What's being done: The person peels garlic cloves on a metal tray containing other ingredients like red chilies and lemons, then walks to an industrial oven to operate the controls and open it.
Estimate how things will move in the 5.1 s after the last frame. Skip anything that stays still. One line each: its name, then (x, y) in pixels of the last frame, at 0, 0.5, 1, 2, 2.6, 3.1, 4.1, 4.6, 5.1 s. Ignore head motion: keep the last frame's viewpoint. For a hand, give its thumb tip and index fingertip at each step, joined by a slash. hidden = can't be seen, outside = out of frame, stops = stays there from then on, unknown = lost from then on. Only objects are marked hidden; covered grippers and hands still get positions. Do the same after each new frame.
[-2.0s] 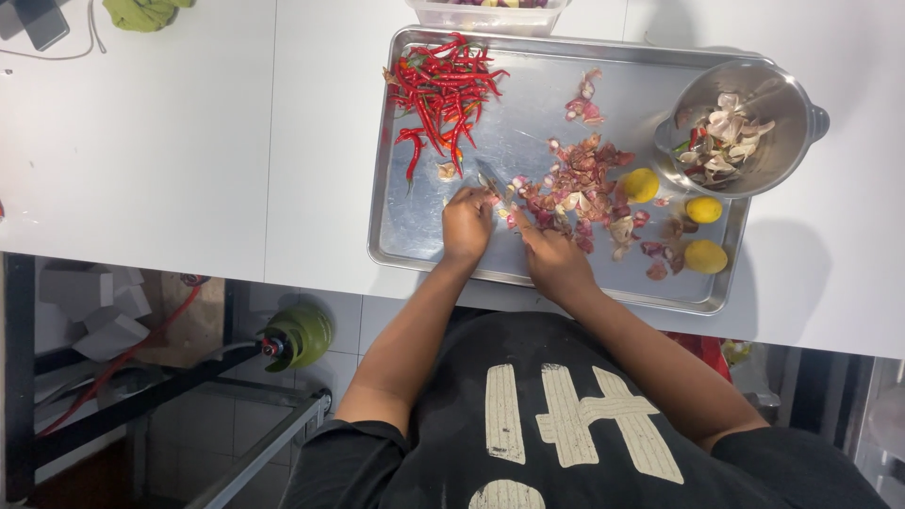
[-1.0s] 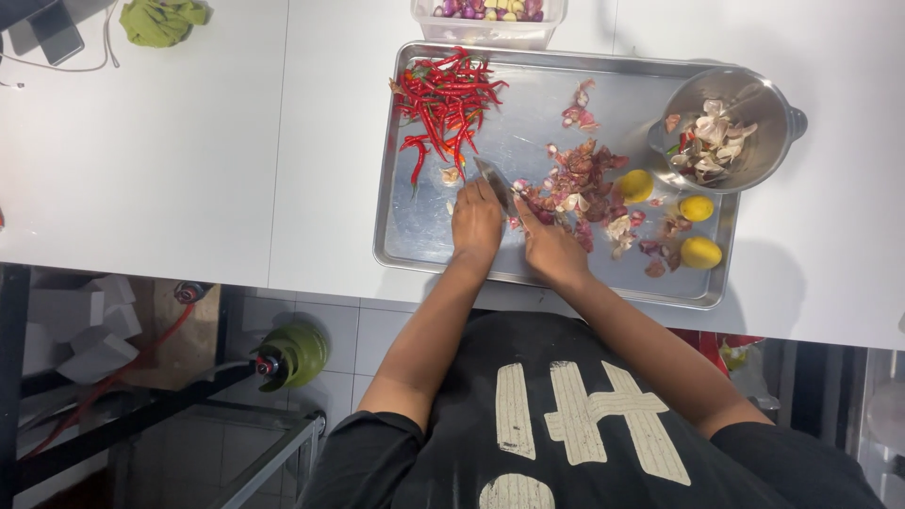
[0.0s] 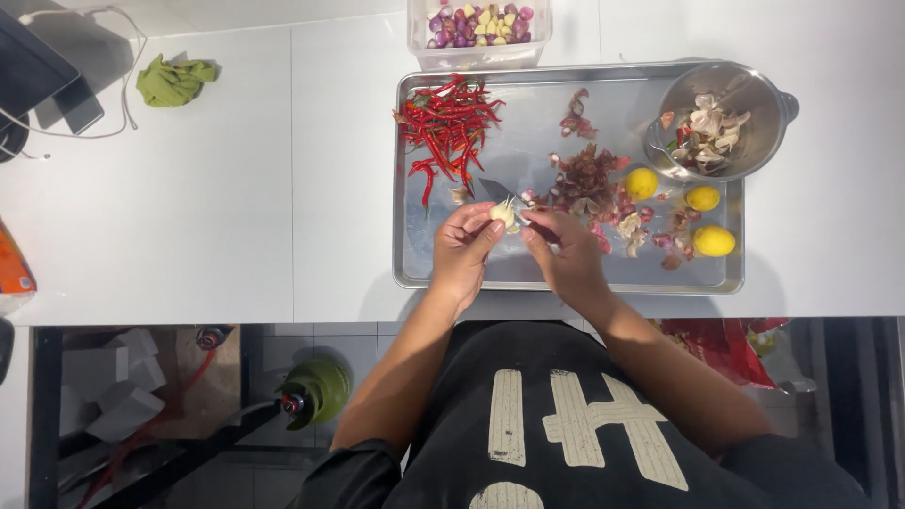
kitchen knife with wooden handle: (502, 195) (502, 195) (502, 195) (502, 195) (502, 195) (502, 195) (502, 195) (502, 195) (529, 213)
pale garlic clove: (503, 215) (525, 204) (575, 211) (672, 186) (703, 173) (708, 142) hidden hidden hidden
left hand: (501, 223)/(492, 206) (526, 211)/(526, 189) (579, 220)/(577, 208) (663, 195)/(659, 196) (687, 175)/(690, 186) (708, 156)/(711, 159) (556, 216)/(535, 199) (443, 271)/(434, 260) (563, 235)/(579, 232)
right hand: (523, 229)/(524, 212) (531, 215)/(540, 204) (575, 217)/(583, 209) (688, 190)/(679, 175) (713, 194)/(716, 162) (795, 121)/(801, 107) outside (630, 176)/(632, 186) (683, 262)/(687, 252)

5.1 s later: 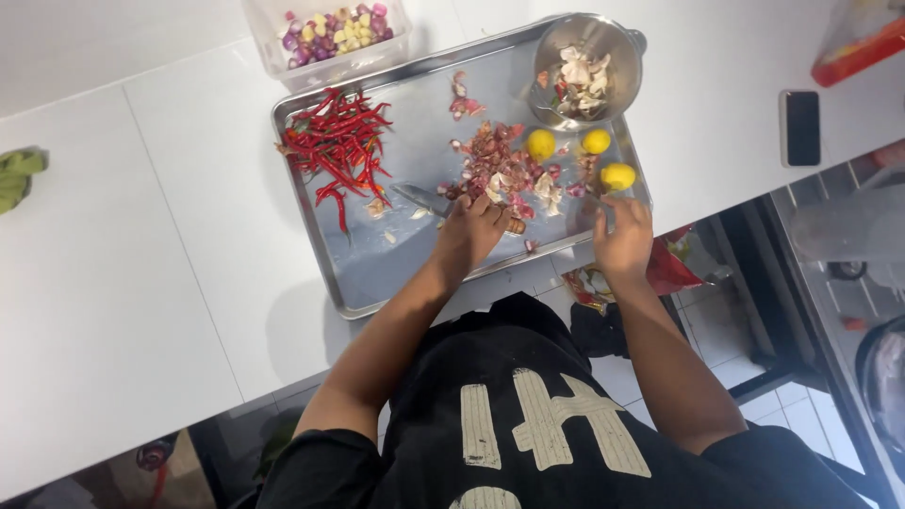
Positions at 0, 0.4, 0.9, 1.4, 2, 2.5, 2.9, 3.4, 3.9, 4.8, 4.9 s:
kitchen knife with wooden handle: (452, 209) (463, 206) (431, 235) (407, 276) (392, 272) (392, 288) (389, 283) (372, 270) (374, 256) (346, 273) (351, 280)
pile of shallot and garlic peels: (501, 170) (501, 170) (497, 167) (492, 177) (474, 185) (427, 204) (405, 240) (460, 177) (574, 67) (573, 87) (573, 87)
left hand: (492, 220)/(505, 213) (509, 217)/(503, 221) (459, 242)/(469, 233) (420, 287)/(444, 260) (424, 280)/(432, 267) (421, 294)/(431, 277) (422, 287)/(428, 268) (401, 277)/(407, 260) (371, 270)/(401, 245) (342, 276)/(337, 255) (344, 282)/(342, 260)
right hand: (603, 211)/(604, 201) (562, 190)/(574, 176) (490, 204)/(532, 169) (428, 107)/(433, 92) (498, 242)/(472, 155) (467, 271)/(401, 222) (407, 275)/(384, 245) (440, 168)/(439, 167) (553, 64)/(571, 98) (426, 141)/(410, 106) (423, 148)/(418, 130)

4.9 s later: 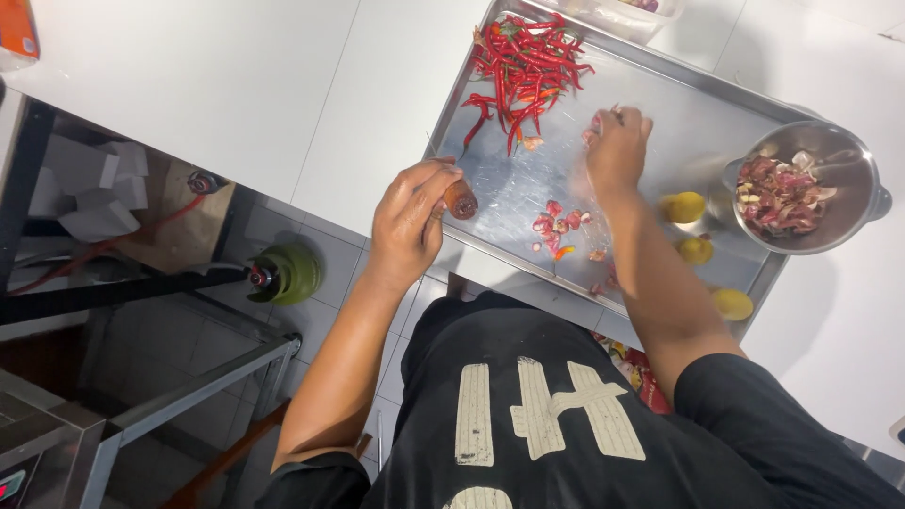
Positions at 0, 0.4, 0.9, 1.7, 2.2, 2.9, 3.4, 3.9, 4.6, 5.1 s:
kitchen knife with wooden handle: (452, 191) (413, 217) (437, 212) (512, 213) (497, 216) (512, 226) (579, 230) (580, 232) (615, 227) (594, 229)
plump garlic clove: (465, 187) (465, 187) (465, 187) (465, 187) (465, 187) (465, 187) (465, 187) (465, 187) (572, 201) (580, 197)
small orange chili: (564, 253) (564, 253) (564, 253) (564, 253) (575, 128) (561, 116) stops
left hand: (449, 188)/(463, 170) (407, 214)/(420, 196) (431, 208)/(444, 193) (503, 203)/(518, 189) (488, 210)/(502, 191) (504, 225)/(518, 208) (583, 251)/(613, 240) (527, 201)/(530, 182) (574, 206)/(572, 190) (574, 199)/(573, 196)
right hand: (593, 133)/(603, 114) (521, 260)/(517, 217) (559, 233)/(568, 235) (633, 229)/(639, 234) (615, 160)/(600, 142) (590, 287)/(606, 284) (816, 166)/(807, 170) (597, 270)/(617, 237) (607, 255)/(621, 250) (599, 246)/(597, 268)

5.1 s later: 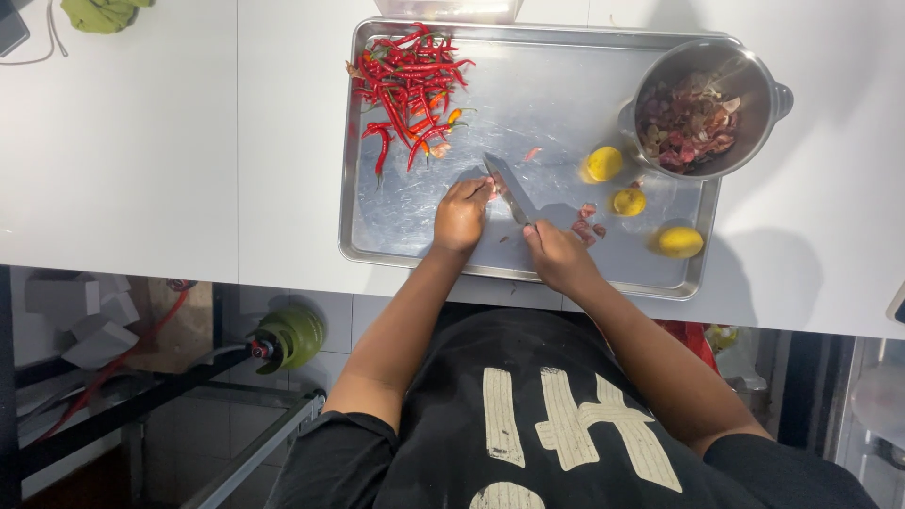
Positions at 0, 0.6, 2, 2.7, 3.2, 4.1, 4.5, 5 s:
kitchen knife with wooden handle: (519, 212) (513, 202) (505, 198) (537, 179) stops
plump garlic clove: (493, 187) (491, 186) (482, 184) (527, 217) (651, 193) (764, 102) (763, 111) (740, 117)
left hand: (492, 189)/(492, 187) (490, 187)/(494, 186) (481, 176)/(473, 161) (528, 223)/(515, 200) (635, 198)/(644, 180) (717, 98)/(730, 91) (713, 103)/(715, 94) (717, 117)/(719, 106)
right hand: (527, 228)/(537, 247) (515, 217)/(523, 235) (510, 209)/(517, 232) (523, 232)/(537, 191) (644, 194)/(642, 175) (766, 111)/(769, 92) (749, 119)/(760, 96) (741, 116)/(738, 122)

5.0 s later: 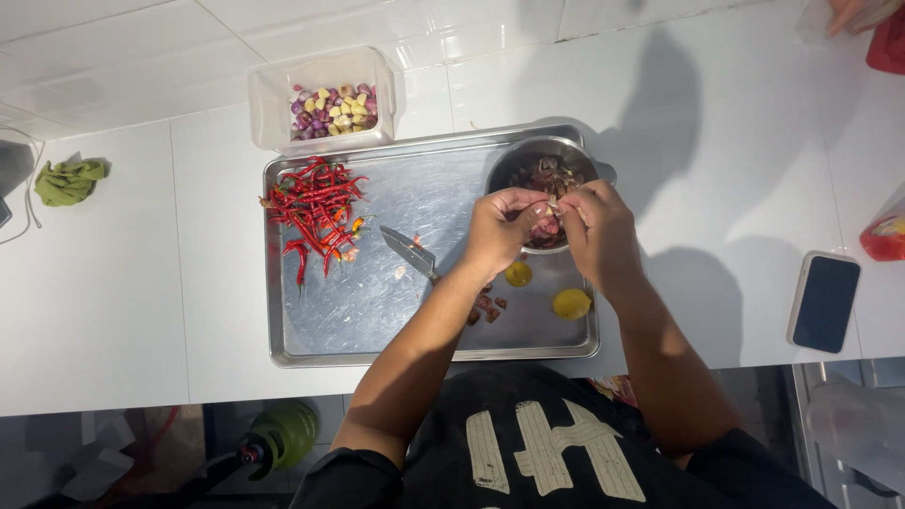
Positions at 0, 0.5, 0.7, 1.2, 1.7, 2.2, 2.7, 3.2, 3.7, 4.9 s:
plump garlic clove: (554, 206) (568, 202) (556, 207) (543, 211) (529, 228) (521, 236) (516, 251) (515, 263) hidden hidden
left hand: (548, 204)/(549, 195) (358, 107)/(367, 114) (364, 126)/(360, 75) (546, 218)/(542, 200) (516, 221)/(528, 213) (519, 245)/(517, 234) (507, 254)/(506, 257) (509, 270)/(508, 247) (462, 273)/(461, 265) outside
right hand: (562, 203)/(563, 207) (573, 204)/(569, 203) (557, 213)/(553, 195) (545, 222)/(553, 208) (536, 237)/(542, 220) (528, 249)/(529, 234) (519, 261)/(513, 243) (514, 277)/(525, 244) (470, 267)/(453, 254) (416, 505)/(425, 481)

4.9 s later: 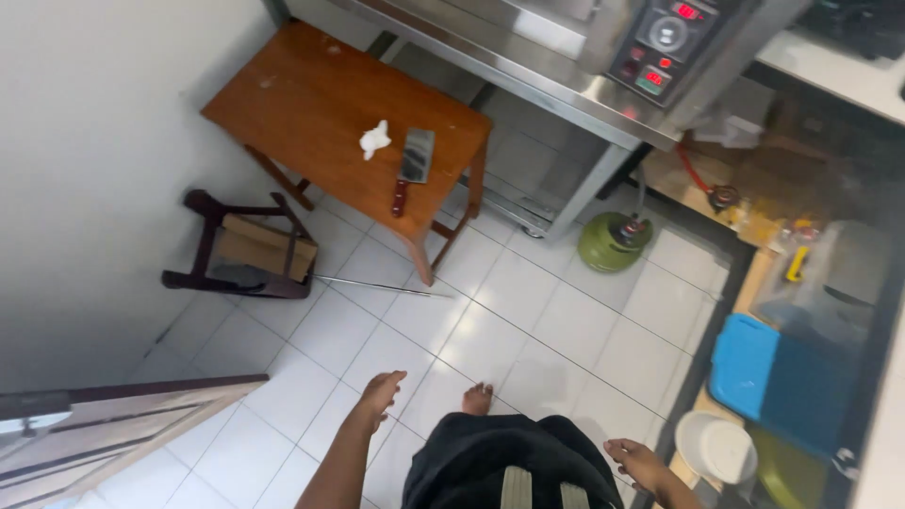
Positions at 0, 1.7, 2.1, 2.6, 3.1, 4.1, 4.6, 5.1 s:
small wooden table: (348, 124) (345, 115) (342, 115) (342, 98) (340, 105) (347, 128) stops
right hand: (607, 440)/(605, 446) (469, 191)/(462, 211) (469, 193)/(461, 212) (462, 182)/(451, 201) (462, 180)/(451, 199) (490, 240)/(514, 243) (585, 85)/(640, 55) (575, 77)/(634, 65)

